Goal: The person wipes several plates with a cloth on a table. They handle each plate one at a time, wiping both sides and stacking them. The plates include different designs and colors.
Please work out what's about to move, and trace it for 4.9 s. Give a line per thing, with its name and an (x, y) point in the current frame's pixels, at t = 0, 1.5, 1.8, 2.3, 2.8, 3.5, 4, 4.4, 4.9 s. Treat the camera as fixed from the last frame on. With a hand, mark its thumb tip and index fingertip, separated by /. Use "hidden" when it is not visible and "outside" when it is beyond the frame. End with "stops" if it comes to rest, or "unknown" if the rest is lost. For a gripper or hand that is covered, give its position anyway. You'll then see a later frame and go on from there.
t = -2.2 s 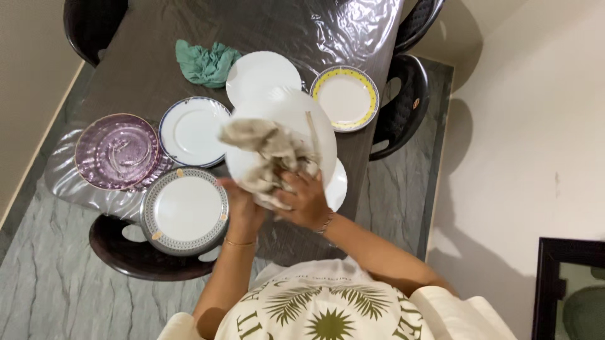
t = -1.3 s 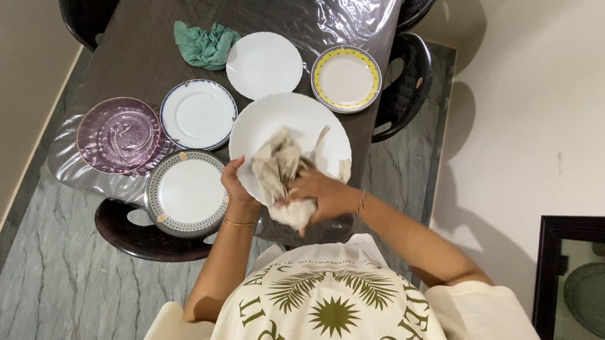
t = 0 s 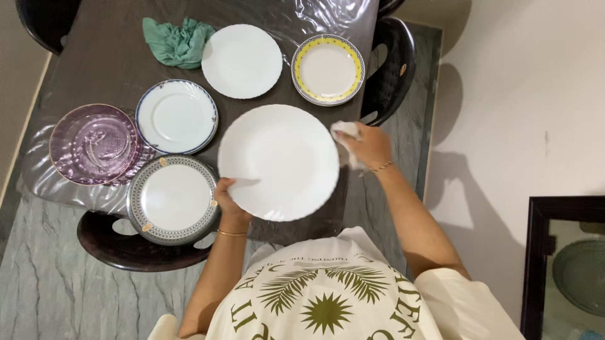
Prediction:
beige cloth: (348, 140) (379, 210) (351, 171) (322, 153) (320, 154) (301, 117) (300, 119) (321, 134) (353, 144)
white scalloped plate: (279, 162) (296, 168) (305, 179) stops
white scalloped plate: (242, 61) (242, 61) (242, 61) (242, 61) (255, 71) (282, 117) (295, 135) (303, 152) (299, 151)
left hand: (233, 180)/(247, 160) (266, 171)/(257, 170) (271, 165)/(259, 168) (280, 108)/(271, 86) (270, 116)/(273, 103) (265, 147)/(268, 138) (282, 165)/(290, 163) (276, 171)/(281, 158) (238, 170)/(254, 167)
right hand: (339, 136)/(348, 134) (343, 200)/(359, 206) (345, 135)/(348, 155) (315, 191)/(311, 166) (317, 180)/(310, 162) (290, 147)/(292, 118) (283, 155)/(281, 130) (289, 171)/(290, 140) (354, 109)/(359, 99)

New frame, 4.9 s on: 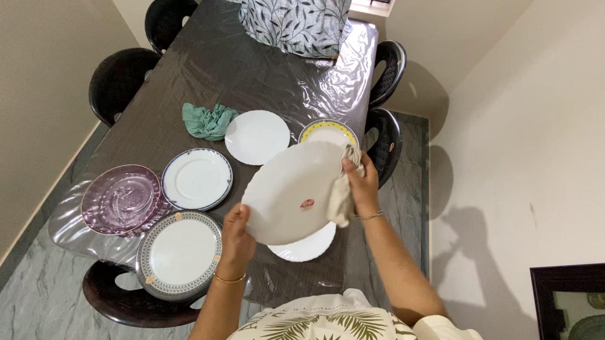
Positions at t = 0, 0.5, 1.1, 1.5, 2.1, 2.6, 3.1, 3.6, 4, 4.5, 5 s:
beige cloth: (344, 192) (321, 235) (292, 222) (301, 192) (340, 237) (335, 248) (373, 216) (329, 225) (326, 226) (330, 224) (333, 190)
white scalloped plate: (296, 193) (294, 217) (304, 199) (318, 229) (289, 204) (297, 220) (299, 217) (313, 203) stops
white scalloped plate: (257, 137) (257, 137) (257, 137) (257, 137) (257, 137) (257, 137) (257, 137) (257, 137) (257, 137) (273, 148) (270, 139)
left hand: (242, 206)/(256, 204) (248, 216)/(273, 206) (264, 210)/(286, 202) (281, 235)/(297, 224) (256, 226)/(268, 212) (262, 227)/(265, 225) (265, 230)/(260, 232) (278, 224)/(261, 214) (286, 167)/(277, 149) (279, 182)/(285, 167) (267, 154)/(266, 162)
right hand: (344, 162)/(350, 155) (324, 261)/(317, 250) (289, 257)/(283, 230) (288, 222)/(290, 196) (334, 228)/(337, 213) (331, 245)/(337, 231) (369, 215)/(377, 200) (326, 227)/(328, 211) (325, 225)/(325, 210) (329, 223)/(329, 210) (338, 189)/(338, 178)

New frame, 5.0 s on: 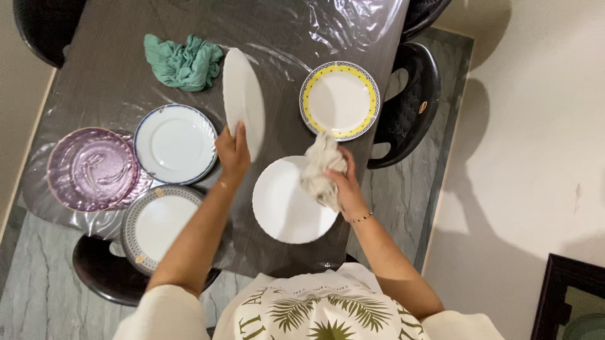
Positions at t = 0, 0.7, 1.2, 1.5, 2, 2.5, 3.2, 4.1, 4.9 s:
beige cloth: (323, 171) (271, 158) (350, 172) (299, 211) (282, 185) (352, 210) (383, 247) (362, 213) (295, 218)
white scalloped plate: (244, 106) (285, 172) (277, 190) (257, 202) (289, 211) (275, 207) (305, 199) (311, 191) (311, 191)
blue-rimmed plate: (175, 144) (175, 144) (175, 144) (175, 144) (175, 144) (175, 144) (175, 144) (175, 144) (200, 139)
left hand: (242, 125)/(243, 133) (241, 193)/(263, 191) (204, 200)/(233, 179) (205, 193)/(241, 180) (244, 212)/(264, 196) (237, 219)/(251, 199) (266, 213)/(274, 209) (268, 201)/(254, 193) (235, 164)/(227, 151)
right hand: (329, 172)/(330, 154) (263, 212)/(258, 193) (332, 178)/(337, 143) (307, 236)/(292, 225) (261, 217)/(259, 191) (354, 203)/(355, 199) (368, 237)/(360, 230) (365, 186)/(353, 198) (315, 191)/(295, 197)

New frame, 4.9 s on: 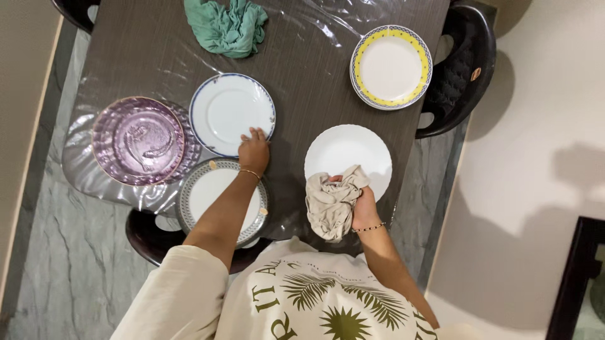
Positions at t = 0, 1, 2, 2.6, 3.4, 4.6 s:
beige cloth: (333, 202) (314, 149) (353, 178) (324, 197) (335, 162) (364, 159)
blue-rimmed plate: (233, 114) (275, 129) (320, 188) (329, 234) (325, 206) (331, 85)
left hand: (265, 142)/(256, 129) (237, 129)/(237, 118) (238, 167)/(251, 152) (254, 189)/(284, 170) (257, 186)/(281, 162) (295, 109)/(290, 104)
right hand: (356, 175)/(334, 181) (305, 166)/(301, 136) (347, 174)/(346, 159) (301, 209)/(306, 191) (310, 145)/(329, 139) (374, 185)/(376, 171)

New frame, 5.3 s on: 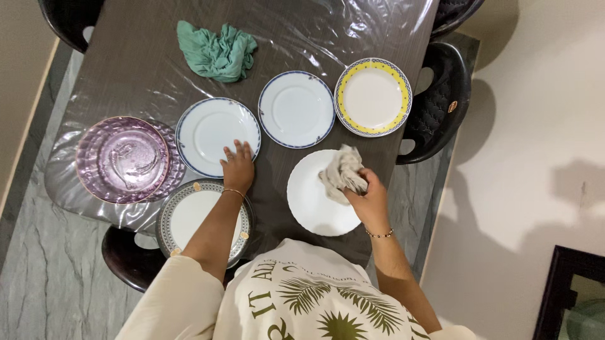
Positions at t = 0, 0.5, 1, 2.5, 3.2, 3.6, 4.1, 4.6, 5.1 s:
beige cloth: (342, 173) (339, 183) (270, 160) (321, 129) (317, 123) (305, 161) (329, 200) (337, 167) (333, 168)
blue-rimmed plate: (218, 137) (221, 141) (274, 167) (315, 230) (310, 216) (273, 175) (289, 113) (302, 92) (303, 82)
left hand: (250, 161)/(243, 141) (244, 157)/(242, 136) (228, 155)/(248, 155) (268, 193)/(295, 183) (256, 193)/(279, 172) (217, 167)/(236, 143) (249, 118)/(262, 110) (265, 110)/(270, 109) (276, 109)/(266, 124)
right hand: (344, 188)/(354, 170) (344, 194)/(353, 180) (264, 175)/(274, 145) (301, 151)/(327, 127) (299, 160)/(320, 143) (307, 186)/(315, 169) (327, 188)/(331, 188) (340, 154)/(343, 153) (335, 154)/(338, 157)

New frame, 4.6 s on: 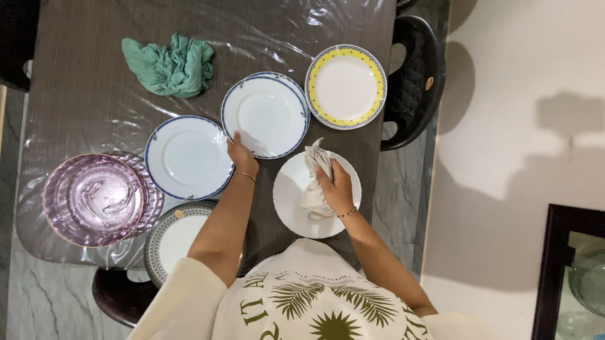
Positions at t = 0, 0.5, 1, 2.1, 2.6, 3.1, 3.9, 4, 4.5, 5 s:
beige cloth: (317, 182) (313, 182) (318, 191) (279, 149) (339, 162) (301, 198) (273, 202) (283, 187) (323, 205) (327, 197)
blue-rimmed plate: (190, 158) (190, 158) (189, 157) (265, 187) (283, 173) (288, 197) (285, 189) (300, 196) (261, 156) (257, 120)
left hand: (234, 131)/(239, 127) (246, 127)/(239, 143) (245, 166)/(214, 146) (240, 191)/(258, 186) (225, 200)/(252, 177) (225, 190)/(272, 177) (241, 199)/(272, 181) (258, 200)/(285, 183) (215, 166)/(236, 153) (222, 130)/(230, 123)
right hand: (317, 169)/(320, 166) (312, 169)/(316, 170) (319, 177)/(322, 179) (272, 168)/(271, 153) (325, 175)/(337, 152) (323, 230)/(314, 219) (275, 239)/(275, 203) (274, 216)/(279, 179) (331, 188)/(325, 193) (338, 191)/(331, 191)

